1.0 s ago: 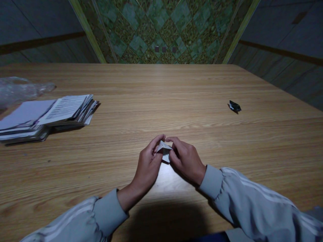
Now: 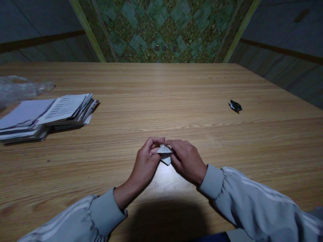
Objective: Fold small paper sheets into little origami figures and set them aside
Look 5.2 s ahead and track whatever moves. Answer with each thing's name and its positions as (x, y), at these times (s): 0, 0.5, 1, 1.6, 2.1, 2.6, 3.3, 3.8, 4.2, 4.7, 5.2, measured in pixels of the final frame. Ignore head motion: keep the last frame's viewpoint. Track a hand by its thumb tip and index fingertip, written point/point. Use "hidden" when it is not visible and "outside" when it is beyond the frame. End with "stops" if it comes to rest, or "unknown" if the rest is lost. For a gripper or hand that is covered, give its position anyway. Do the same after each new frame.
small folded white printed paper: (165, 153) (164, 154) (166, 156) (169, 160) (170, 162) (172, 166) (174, 169) (168, 167) (168, 168) (170, 170) (170, 166)
left hand: (162, 154)/(164, 145) (161, 154)/(164, 148) (163, 156)/(161, 152) (163, 162)/(165, 164) (163, 165)/(168, 165) (167, 169)/(172, 163) (166, 168)/(171, 166) (163, 167)/(166, 165) (159, 176)/(168, 170) (159, 181)/(169, 172) (166, 170)/(168, 161)
right hand: (171, 152)/(163, 146) (171, 154)/(167, 153) (173, 154)/(169, 155) (172, 157)/(171, 159) (174, 158)/(173, 160) (175, 167)/(171, 164) (172, 177)/(170, 167) (168, 169)/(170, 169) (170, 171)/(170, 171) (169, 172)/(169, 168) (171, 173)/(169, 164)

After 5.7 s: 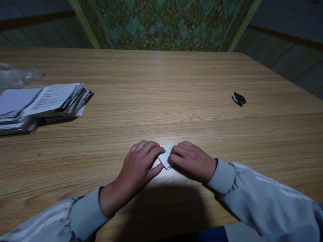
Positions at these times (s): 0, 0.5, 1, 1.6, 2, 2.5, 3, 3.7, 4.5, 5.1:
left hand: (162, 162)/(164, 155) (162, 164)/(165, 162) (155, 168)/(165, 164) (155, 174)/(166, 168) (156, 174)/(166, 168) (155, 174)/(166, 169) (155, 173)/(166, 168) (155, 175)/(166, 168) (158, 181)/(166, 168) (165, 165)/(168, 151)
right hand: (169, 160)/(171, 162) (170, 163)/(172, 165) (173, 164)/(174, 167) (172, 167)/(170, 164) (171, 171)/(164, 154) (172, 169)/(163, 152) (171, 167)/(165, 151) (169, 168)/(165, 150) (174, 164)/(167, 147) (176, 167)/(173, 156)

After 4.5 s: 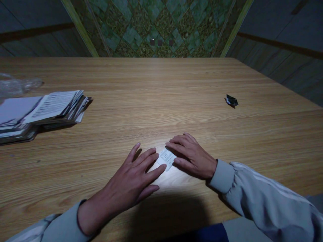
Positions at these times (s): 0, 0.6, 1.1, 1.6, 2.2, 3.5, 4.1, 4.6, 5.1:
left hand: (158, 182)/(165, 169) (164, 166)/(167, 152) (164, 167)/(167, 151) (158, 165)/(163, 157) (151, 168)/(160, 164) (160, 159)/(160, 158) (158, 156)/(158, 158) stops
right hand: (173, 164)/(166, 149) (175, 166)/(172, 157) (177, 176)/(171, 167) (179, 169)/(174, 166) (175, 165)/(172, 160) (175, 154)/(175, 157) (176, 151)/(177, 154) (176, 150)/(179, 153) (177, 151)/(179, 152)

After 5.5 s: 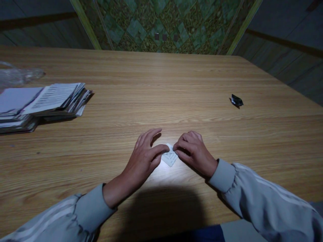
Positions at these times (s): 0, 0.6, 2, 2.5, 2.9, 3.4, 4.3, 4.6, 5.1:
small folded white printed paper: (170, 155) (170, 155) (168, 149) (171, 153) (168, 150) (169, 155) (166, 155) (165, 149) (165, 150)
left hand: (160, 151)/(167, 150) (159, 151)/(166, 150) (167, 177)/(178, 161) (152, 184)/(172, 162) (154, 183)/(171, 164) (153, 178)/(161, 161) (155, 159)/(165, 150) (158, 152)/(163, 149) (162, 151)/(162, 153)
right hand: (175, 150)/(175, 151) (181, 151)/(178, 149) (179, 156)/(177, 156) (180, 157)/(177, 155) (175, 165)/(169, 155) (179, 158)/(178, 156) (169, 160)/(168, 152) (170, 153)/(170, 151) (169, 151)/(168, 152)

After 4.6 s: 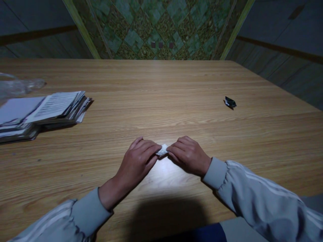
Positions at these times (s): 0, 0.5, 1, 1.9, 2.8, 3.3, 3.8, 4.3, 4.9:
small folded white printed paper: (163, 151) (162, 152) (164, 149) (163, 170) (162, 153) (162, 151) stops
left hand: (156, 155)/(161, 151) (160, 153)/(159, 155) (157, 150)/(158, 152) (161, 157)/(166, 137) (159, 160)/(156, 162) (157, 157)/(155, 159) (156, 154)/(153, 157) (156, 151)/(152, 155) (156, 152)/(151, 155)
right hand: (168, 154)/(168, 153) (166, 153)/(166, 153) (166, 150)/(171, 155) (164, 163)/(164, 164) (165, 158)/(169, 158) (167, 154)/(167, 153) (167, 152)/(170, 152) stops

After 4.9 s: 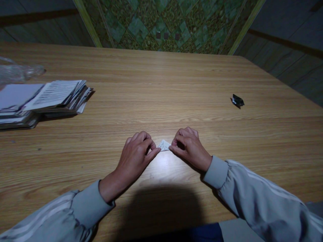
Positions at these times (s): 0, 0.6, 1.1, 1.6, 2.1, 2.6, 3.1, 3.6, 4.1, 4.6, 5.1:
small folded white printed paper: (164, 146) (164, 145) (165, 144) (165, 143) (165, 143) (164, 143) (163, 145) (160, 144) (167, 149) (172, 154) (164, 143)
left hand: (158, 148)/(153, 150) (158, 147)/(154, 148) (160, 164)/(169, 151) (159, 163)/(168, 151) (159, 162)/(168, 151) (159, 165)/(167, 151) (151, 170)/(160, 152) (149, 162)/(157, 150) (159, 142)/(159, 129) (161, 159)/(177, 146) (166, 144)/(167, 147)
right hand: (169, 147)/(174, 148) (170, 146)/(175, 147) (169, 146)/(174, 147) (170, 145)/(174, 146) (169, 146)/(175, 145) (168, 147)/(168, 148) (169, 147)/(168, 149) (166, 145)/(168, 147) (169, 137)/(167, 140) (178, 134)/(173, 137) (166, 146)/(170, 149)

